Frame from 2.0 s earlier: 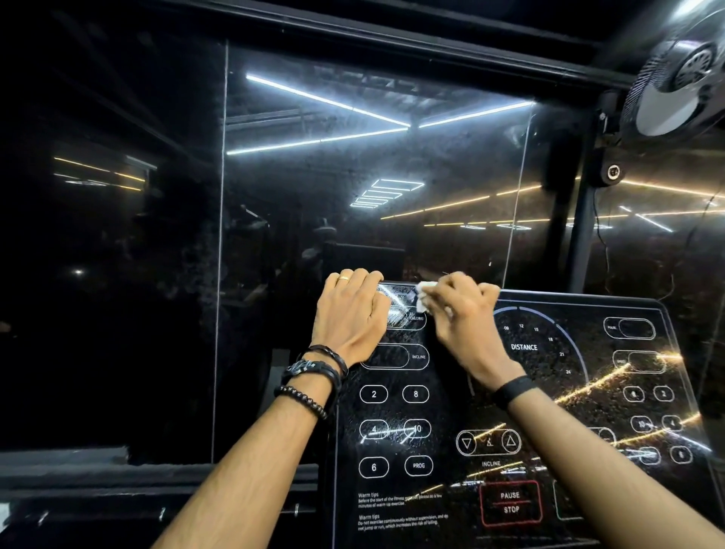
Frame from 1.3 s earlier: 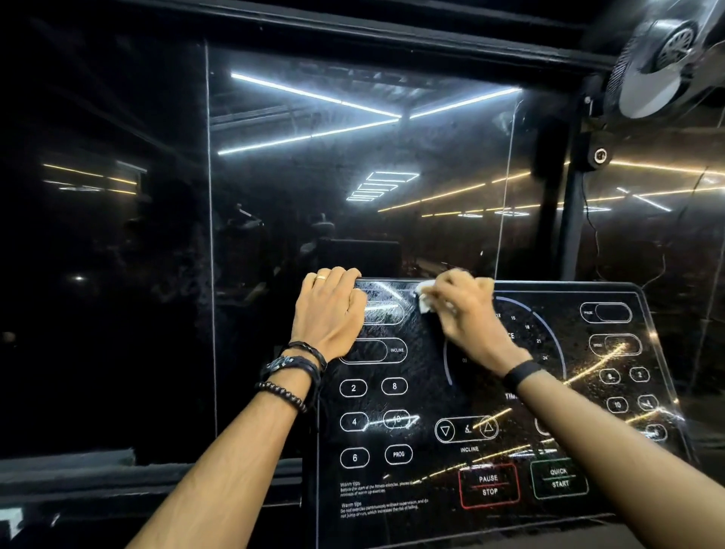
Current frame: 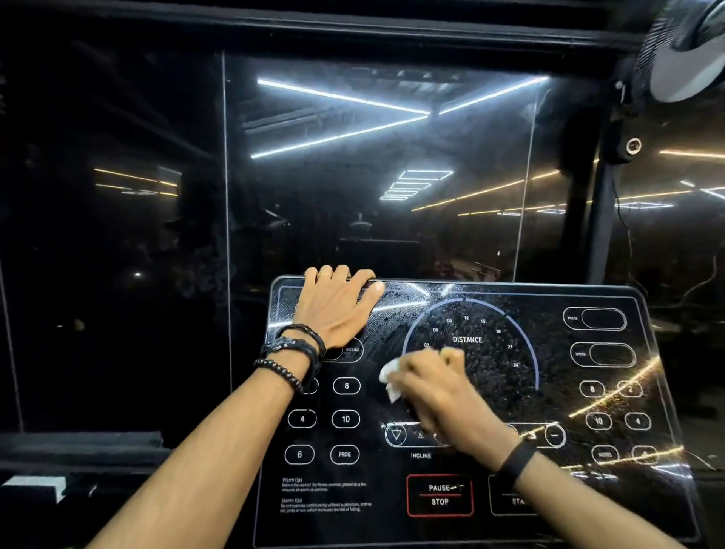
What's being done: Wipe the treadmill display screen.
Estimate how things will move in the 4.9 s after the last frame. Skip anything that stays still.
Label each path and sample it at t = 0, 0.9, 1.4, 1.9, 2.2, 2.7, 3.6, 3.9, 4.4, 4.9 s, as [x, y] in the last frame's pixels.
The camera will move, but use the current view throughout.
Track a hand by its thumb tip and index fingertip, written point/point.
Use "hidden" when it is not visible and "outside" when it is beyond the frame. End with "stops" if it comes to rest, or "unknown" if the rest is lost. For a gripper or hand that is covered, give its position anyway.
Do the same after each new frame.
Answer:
small white tissue: [390, 378] [417, 339] [402, 306] [382, 293] [433, 293] [439, 324] [429, 351] [413, 385] [455, 360] [451, 400]
left hand: [375, 282]/[368, 273] [388, 285]/[365, 284] [373, 285]/[366, 275] [365, 289]/[369, 267] [391, 286]/[390, 271] [418, 303]/[410, 272] [432, 299]/[405, 291] [421, 295]/[405, 294] [424, 295]/[412, 278] [436, 298]/[419, 298]
right hand: [416, 380]/[399, 376] [426, 347]/[417, 341] [424, 304]/[408, 301] [399, 306]/[384, 300] [440, 309]/[426, 303] [455, 330]/[443, 330] [457, 350]/[441, 350] [438, 391]/[420, 395] [463, 379]/[452, 371] [476, 414]/[456, 412]

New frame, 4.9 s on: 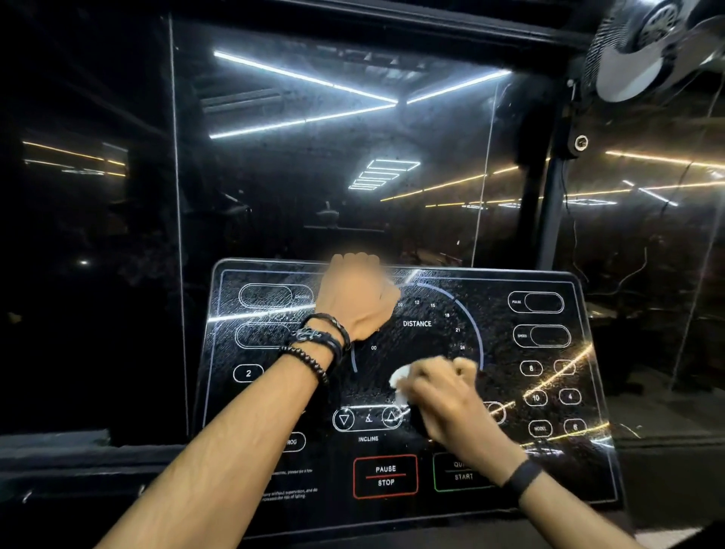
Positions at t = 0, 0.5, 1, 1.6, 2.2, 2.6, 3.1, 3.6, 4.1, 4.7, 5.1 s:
small white tissue: [400, 383] [421, 353] [411, 386] [414, 405] [414, 356] [404, 317] [395, 277] [443, 276] [446, 294] [447, 343] [457, 350]
left hand: [387, 282]/[371, 282] [385, 285]/[369, 282] [407, 282]/[379, 266] [410, 281]/[380, 279] [395, 284]/[381, 280] [393, 282]/[383, 277] [399, 275]/[384, 275] [405, 274]/[382, 278] [436, 274]/[397, 283] [439, 277]/[406, 268] [440, 281]/[412, 278]
right hand: [423, 396]/[404, 395] [432, 374]/[416, 367] [434, 391]/[414, 389] [436, 416]/[416, 412] [427, 364]/[415, 358] [418, 321]/[410, 324] [408, 290]/[397, 290] [451, 281]/[439, 278] [454, 302]/[445, 301] [470, 347]/[458, 343] [471, 370]/[460, 366]

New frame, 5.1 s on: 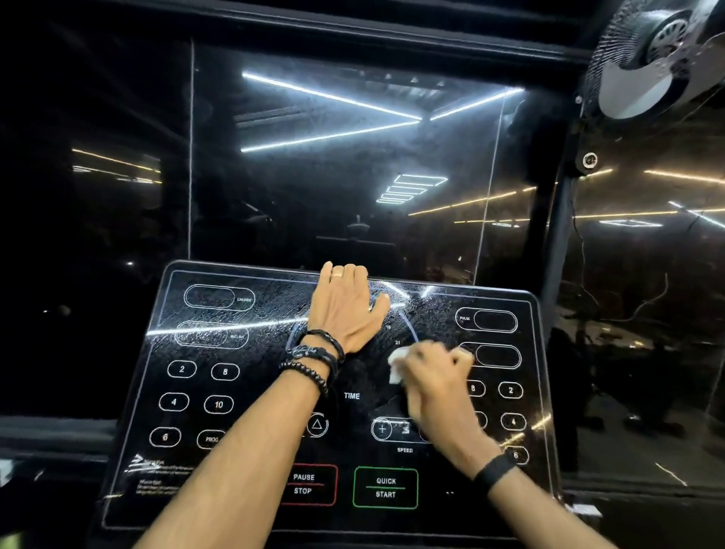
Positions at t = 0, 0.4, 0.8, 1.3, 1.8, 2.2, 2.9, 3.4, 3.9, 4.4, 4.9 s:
small white tissue: [397, 363] [370, 413] [385, 409] [421, 378] [416, 396] [430, 370] [413, 343] [416, 305] [409, 313] [447, 312] [425, 376]
left hand: [383, 292]/[362, 289] [379, 295]/[359, 290] [377, 301]/[368, 281] [383, 299]/[370, 287] [393, 296]/[375, 289] [394, 297]/[375, 285] [386, 297]/[374, 284] [385, 292]/[377, 279] [392, 281]/[377, 285] [420, 301]/[409, 284] [419, 305]/[408, 289]
right hand: [410, 386]/[396, 380] [394, 428]/[378, 421] [410, 416]/[398, 408] [431, 393]/[422, 385] [433, 392]/[429, 389] [431, 385]/[426, 377] [424, 356]/[413, 348] [428, 309]/[414, 301] [422, 320]/[410, 319] [453, 327]/[441, 323] [443, 381]/[432, 380]

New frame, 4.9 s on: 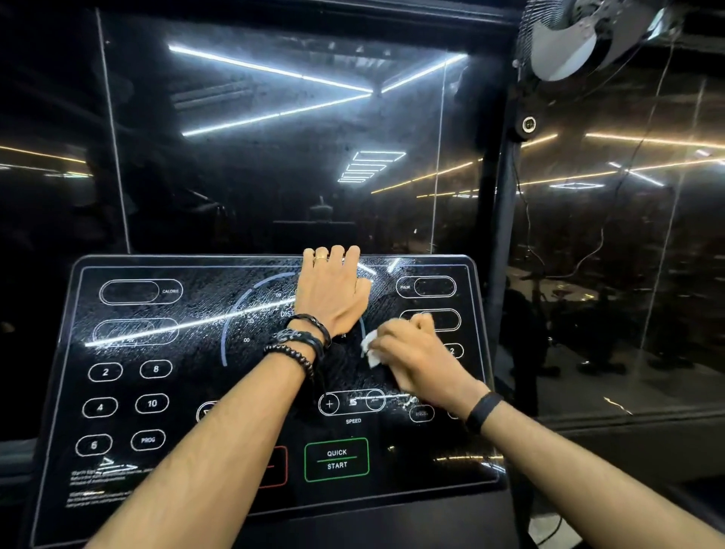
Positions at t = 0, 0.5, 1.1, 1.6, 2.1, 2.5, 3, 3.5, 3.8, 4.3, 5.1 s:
small white tissue: [370, 348] [386, 347] [424, 328] [390, 371] [393, 339] [402, 285] [365, 289] [403, 264] [414, 276] [400, 312] [413, 346]
left hand: [358, 278]/[349, 264] [361, 279]/[349, 261] [360, 280]/[350, 261] [361, 281]/[350, 262] [360, 282]/[349, 262] [357, 281]/[350, 262] [349, 280]/[351, 258] [350, 279]/[352, 257] [363, 281]/[351, 260] [378, 273]/[354, 267] [372, 265]/[358, 262]
right hand: [388, 351]/[377, 351] [390, 360]/[383, 354] [428, 336]/[420, 325] [406, 381]/[391, 372] [409, 329]/[399, 323] [406, 293]/[397, 288] [372, 294]/[366, 297] [402, 279]/[394, 275] [420, 280]/[414, 273] [411, 313]/[402, 306] [415, 359]/[405, 350]

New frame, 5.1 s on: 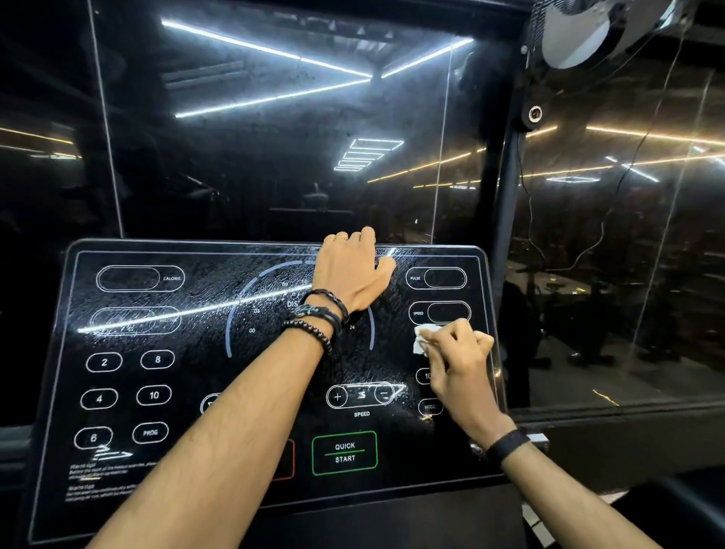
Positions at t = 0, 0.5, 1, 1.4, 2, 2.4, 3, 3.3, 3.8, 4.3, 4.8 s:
small white tissue: [421, 338] [433, 360] [429, 345] [409, 325] [412, 267] [412, 270] [447, 269] [438, 278] [433, 303] [450, 302] [421, 355]
left hand: [382, 255]/[366, 251] [384, 262]/[366, 257] [381, 265]/[367, 259] [379, 266]/[366, 259] [381, 266]/[368, 256] [380, 266]/[367, 256] [381, 263]/[367, 256] [383, 263]/[367, 257] [392, 261]/[370, 264] [402, 262]/[373, 256] [401, 262]/[373, 255]
right hand: [424, 351]/[414, 342] [443, 363]/[431, 355] [432, 357]/[421, 354] [423, 319]/[417, 318] [419, 278]/[409, 275] [426, 275]/[417, 273] [455, 276]/[445, 273] [449, 282]/[436, 281] [453, 303]/[441, 297] [459, 309]/[449, 298] [439, 354]/[428, 347]

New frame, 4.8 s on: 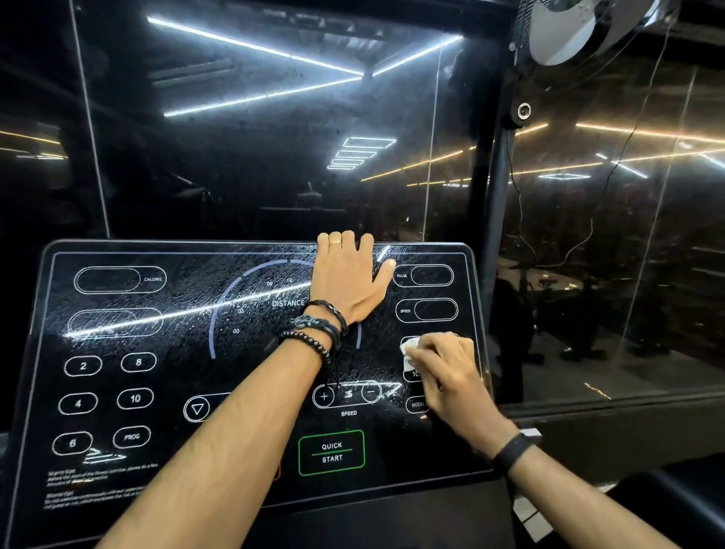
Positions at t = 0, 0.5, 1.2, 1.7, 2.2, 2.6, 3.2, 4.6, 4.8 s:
small white tissue: [409, 353] [446, 337] [453, 366] [472, 339] [446, 315] [464, 269] [427, 257] [468, 339] [452, 385]
left hand: [388, 259]/[360, 253] [388, 260]/[360, 252] [389, 265]/[358, 242] [390, 266]/[358, 245] [388, 267]/[357, 248] [389, 265]/[358, 249] [388, 266]/[358, 246] [402, 274]/[360, 245] [400, 272]/[359, 244]
right hand: [427, 352]/[415, 344] [456, 341]/[448, 328] [472, 364]/[460, 356] [476, 343]/[467, 338] [465, 308]/[455, 307] [467, 273]/[456, 270] [438, 256]/[427, 254] [472, 350]/[468, 344] [468, 385]/[462, 384]

